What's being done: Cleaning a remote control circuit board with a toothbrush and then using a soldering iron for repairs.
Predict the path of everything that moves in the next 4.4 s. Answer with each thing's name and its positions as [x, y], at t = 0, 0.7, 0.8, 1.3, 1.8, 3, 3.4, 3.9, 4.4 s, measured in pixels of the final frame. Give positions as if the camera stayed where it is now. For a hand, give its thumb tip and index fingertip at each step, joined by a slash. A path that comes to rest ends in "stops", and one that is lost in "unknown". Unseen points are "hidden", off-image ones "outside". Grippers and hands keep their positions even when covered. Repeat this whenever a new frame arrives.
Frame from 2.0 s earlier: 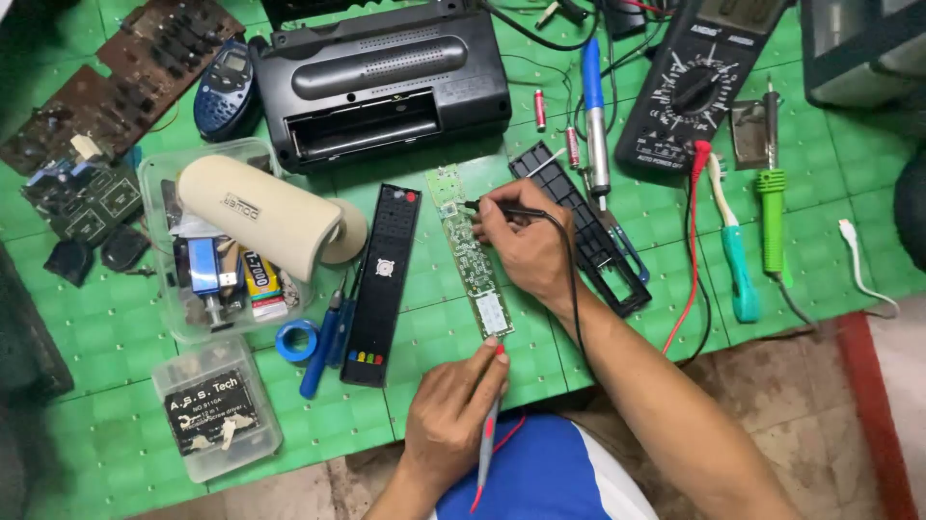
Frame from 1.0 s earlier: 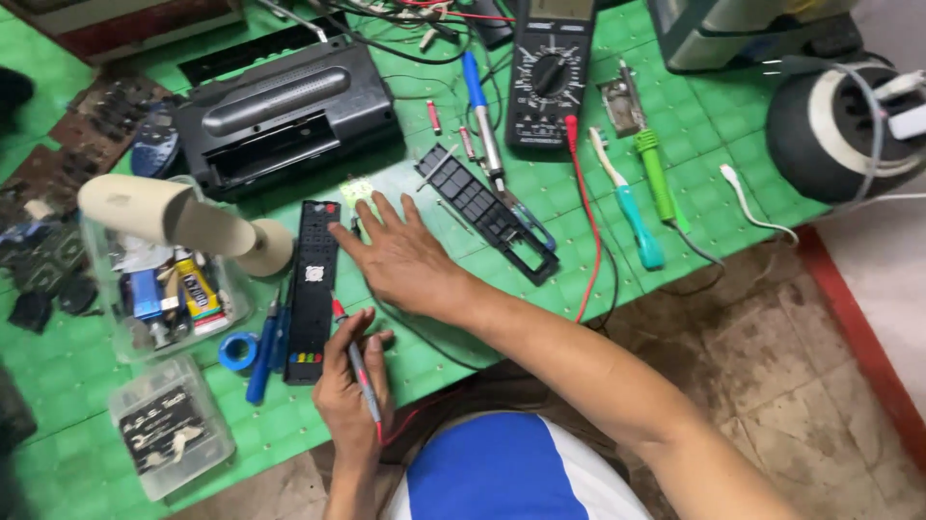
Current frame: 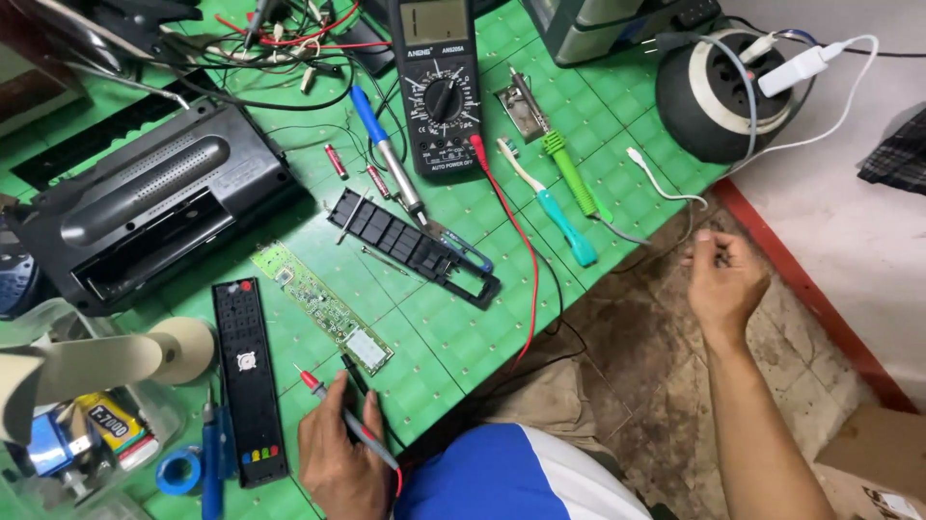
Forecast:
red and grey multimeter probe: [346, 415] [328, 401] [328, 403] [325, 402] [327, 402] [327, 400] [331, 400] [326, 394] [326, 382]
black multimeter probe: [356, 378] [328, 373] [328, 371] [324, 376] [325, 376] [326, 374] [324, 370] [322, 365] [321, 354]
grey two-pin power plug: [674, 42] [674, 38] [668, 38] [770, 40] [769, 77] [749, 90] stops
left hand: [367, 393]/[339, 377] [336, 387]/[320, 367] [336, 388]/[319, 366] [330, 385]/[315, 366] [329, 384]/[317, 365] [332, 386]/[318, 366] [334, 390]/[319, 367] [333, 384]/[318, 363] [332, 370]/[315, 353]
right hand: [704, 232]/[698, 242] [696, 51]/[705, 47] [700, 47]/[702, 44] [754, 37]/[770, 39] [788, 69]/[801, 71] [764, 84]/[772, 88] [771, 96]/[782, 91] [691, 109]/[697, 94] [553, 159]/[574, 154]

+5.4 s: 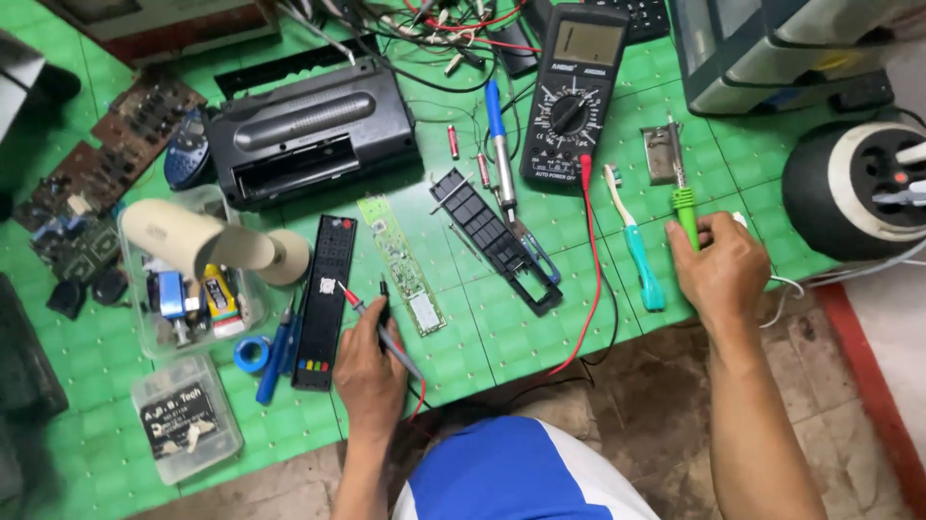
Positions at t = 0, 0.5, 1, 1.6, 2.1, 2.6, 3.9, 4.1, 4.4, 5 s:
teal and white toothbrush: [632, 237] [634, 238] [594, 248] [505, 257] [566, 277] [505, 312] [567, 97] [568, 99] [566, 98] [561, 100]
red and grey multimeter probe: [380, 331] [372, 327] [367, 327] [368, 326] [374, 326] [374, 303] [398, 320] stops
black multimeter probe: [385, 303] [383, 308] [380, 305] [381, 304] [385, 305] [382, 279] [433, 301] stops
left hand: [390, 320]/[380, 301] [389, 322]/[374, 299] [383, 323]/[370, 299] [383, 321]/[377, 295] [393, 321]/[376, 299] [380, 300]/[380, 272] [414, 310]/[405, 292] stops
right hand: [673, 227]/[701, 231] [635, 278]/[662, 265] [603, 295]/[615, 291] [521, 305]/[523, 292] [580, 311]/[576, 295] [490, 347]/[503, 343] [563, 120]/[586, 123] [563, 120]/[585, 121] [564, 122]/[584, 119] [566, 130]/[576, 114]

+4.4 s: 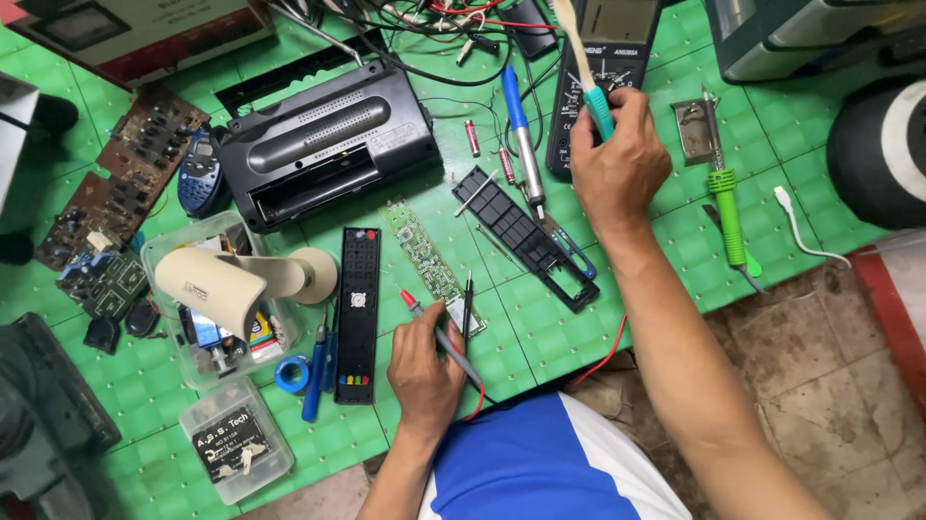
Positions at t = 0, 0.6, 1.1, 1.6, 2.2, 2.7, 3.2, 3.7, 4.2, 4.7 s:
teal and white toothbrush: [589, 81] [584, 83] [583, 81] [560, 287] [546, 356] [642, 283] [633, 196] [624, 207] [647, 231] [451, 227]
red and grey multimeter probe: [437, 334] [437, 335] [438, 336] [436, 349] [498, 359] [631, 261] [637, 178] [605, 205] [589, 214] [589, 214]
black multimeter probe: [467, 308] [467, 309] [467, 309] [464, 308] [524, 349] [654, 262] [654, 188] [603, 214] [586, 230] [586, 230]
black multimeter rotary dial: [609, 94] [602, 95] [601, 93] [588, 100] stops
left hand: [449, 320]/[443, 305] [448, 320]/[442, 305] [448, 321]/[441, 306] [464, 336]/[439, 318] [526, 372]/[521, 353] [653, 361]/[633, 268] [614, 401]/[618, 354] [584, 400]/[585, 363] [423, 325]/[405, 297] [412, 298]/[390, 267]
right hand: [589, 108]/[611, 103] [591, 117]/[603, 99] [592, 117]/[600, 99] [536, 306]/[533, 332] [518, 398]/[527, 373] [662, 301]/[667, 269] [659, 207]/[663, 176] [618, 224]/[642, 199] [636, 254]/[641, 232] [439, 254]/[433, 252]

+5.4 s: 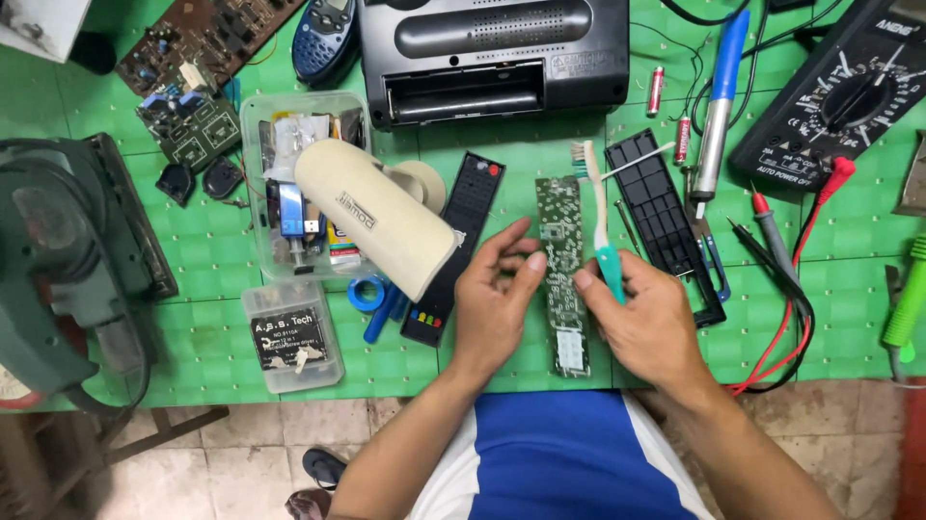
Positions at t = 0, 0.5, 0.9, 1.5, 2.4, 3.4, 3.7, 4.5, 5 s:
green remote circuit board: [563, 276] [553, 320] [559, 332] [557, 333] [546, 321] stops
teal and white toothbrush: [603, 243] [686, 297] [680, 318] [683, 311] [699, 295] [689, 301] [686, 304] [681, 294] [699, 288]
left hand: [540, 259]/[521, 221] [561, 277]/[552, 234] [566, 292]/[557, 249] [565, 292]/[557, 251] [548, 281]/[541, 241] [558, 290]/[552, 251] [558, 289]/[552, 252] [556, 289]/[551, 253] [551, 286]/[544, 250]
right hand: [583, 272]/[585, 285] [699, 316]/[685, 280] [726, 347]/[678, 303] [721, 339]/[679, 302] [742, 318]/[688, 278] [683, 308]/[683, 292] [668, 304]/[671, 289] [666, 300]/[658, 282] [686, 291]/[682, 278]

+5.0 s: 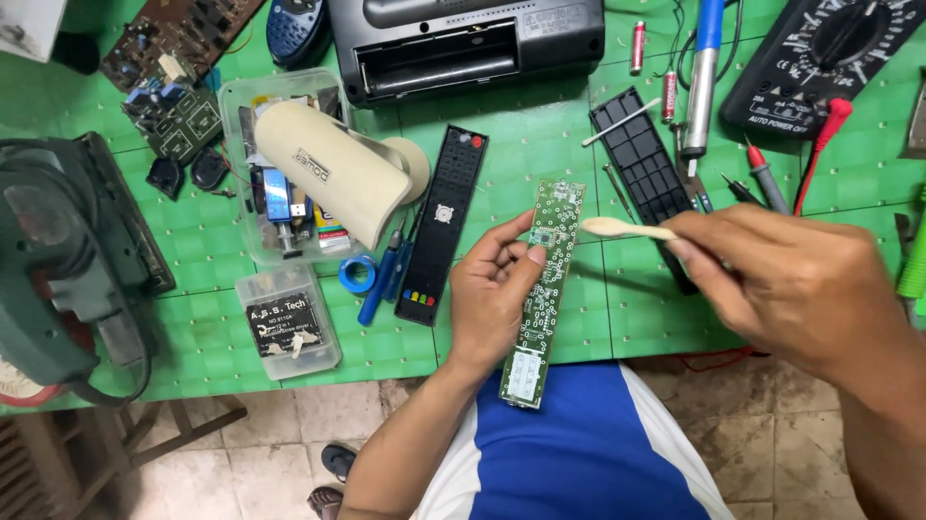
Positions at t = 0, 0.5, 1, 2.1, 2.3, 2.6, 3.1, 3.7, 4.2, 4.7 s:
teal and white toothbrush: [689, 237] [662, 248] [666, 232] [682, 212] [651, 256] [660, 230] [676, 227] [645, 263] [646, 240] [649, 240]
right hand: [676, 241]/[672, 228] [645, 257]/[639, 241] [648, 240]/[648, 220] [669, 211]/[669, 199] [633, 258]/[626, 240] [643, 231]/[645, 217] [662, 223]/[661, 210] [626, 263]/[624, 251] [624, 242]/[629, 231] [629, 242]/[631, 228]

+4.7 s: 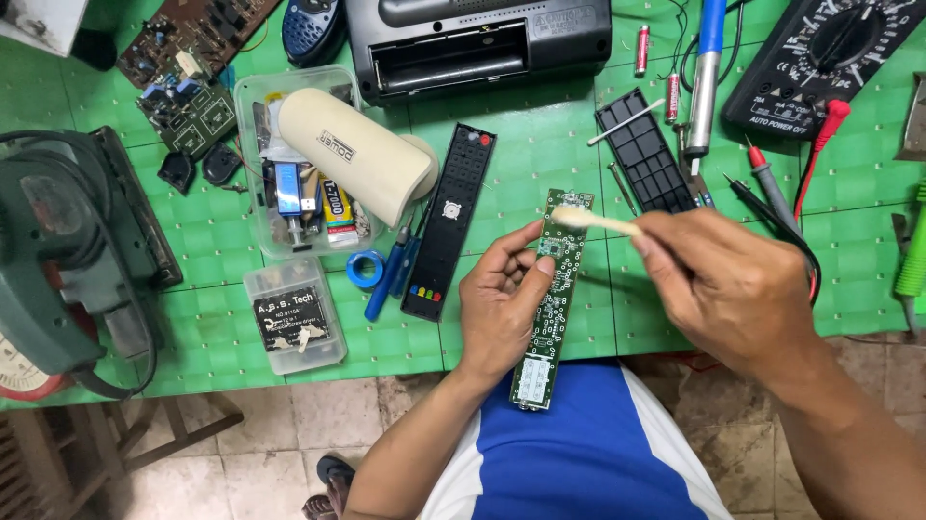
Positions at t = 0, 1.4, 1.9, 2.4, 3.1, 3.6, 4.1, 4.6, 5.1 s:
green remote circuit board: [551, 299] [548, 300] [540, 261] [547, 228] [559, 185] [552, 180] [539, 184] [534, 175] [559, 195]
teal and white toothbrush: [654, 234] [663, 189] [653, 239] [674, 244] [668, 286] [652, 298] [672, 253] [634, 277] [625, 299]
left hand: [548, 260]/[541, 225] [543, 260]/[536, 223] [534, 220]/[524, 184] [537, 187]/[523, 154] [544, 151]/[528, 114] [532, 150]/[529, 122] [523, 153]/[516, 150] [509, 146]/[499, 149] [521, 170]/[502, 159]
right hand: [634, 236]/[637, 223] [653, 188]/[651, 179] [639, 248]/[637, 230] [665, 240]/[662, 232] [655, 288]/[648, 278] [639, 305]/[628, 292] [669, 257]/[660, 242] [623, 280]/[650, 245] [641, 266]/[672, 218]

